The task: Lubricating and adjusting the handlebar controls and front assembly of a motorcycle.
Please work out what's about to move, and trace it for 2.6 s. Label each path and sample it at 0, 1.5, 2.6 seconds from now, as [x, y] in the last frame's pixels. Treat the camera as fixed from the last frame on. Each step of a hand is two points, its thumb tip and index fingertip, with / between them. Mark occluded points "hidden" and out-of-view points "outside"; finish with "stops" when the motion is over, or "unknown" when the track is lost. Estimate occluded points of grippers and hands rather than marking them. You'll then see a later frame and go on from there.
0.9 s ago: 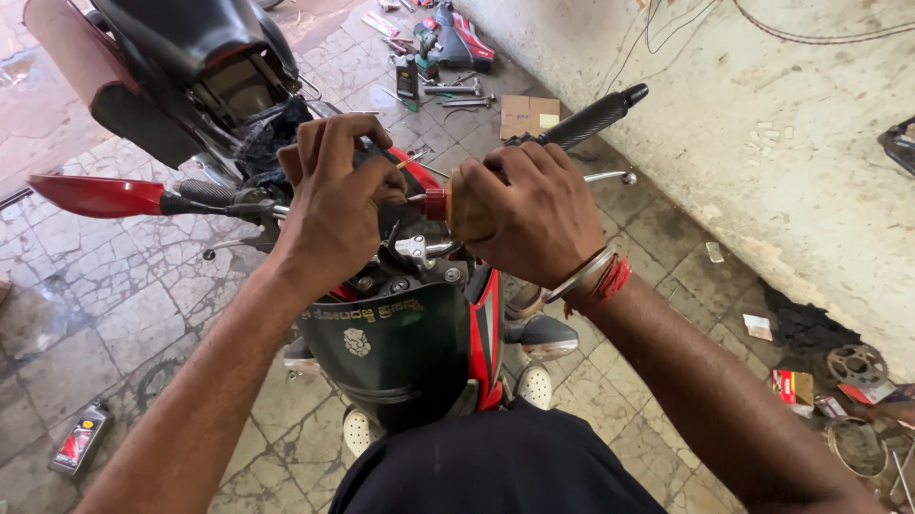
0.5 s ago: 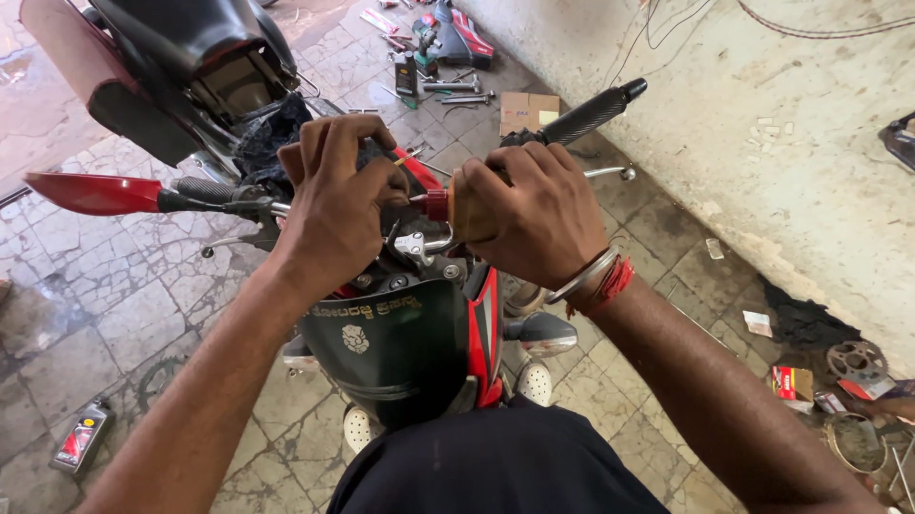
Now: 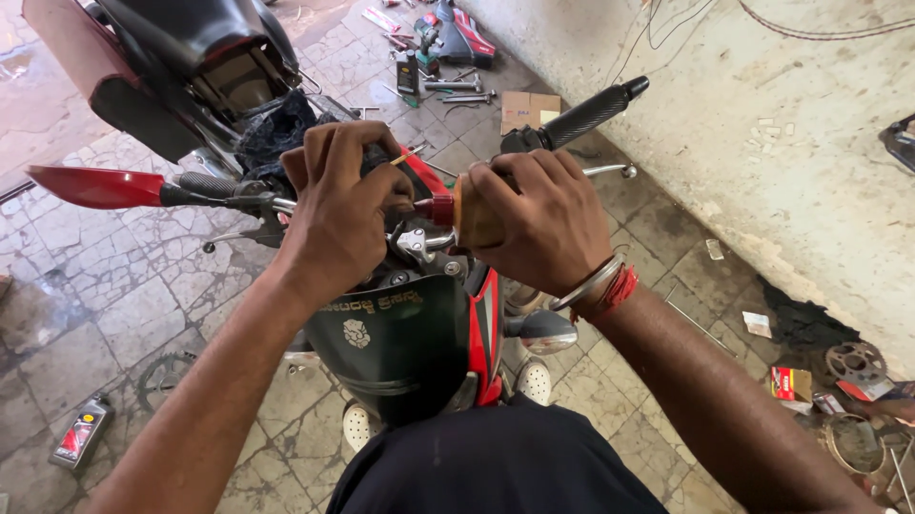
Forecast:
amber oil squeeze bottle with red nozzle: [475, 213] [462, 220] [488, 229]
left hand: [384, 202]/[404, 189] [368, 208]/[387, 199] [359, 204]/[380, 198]
right hand: [475, 230]/[475, 175] [455, 235]/[459, 186] [466, 249]/[489, 198]

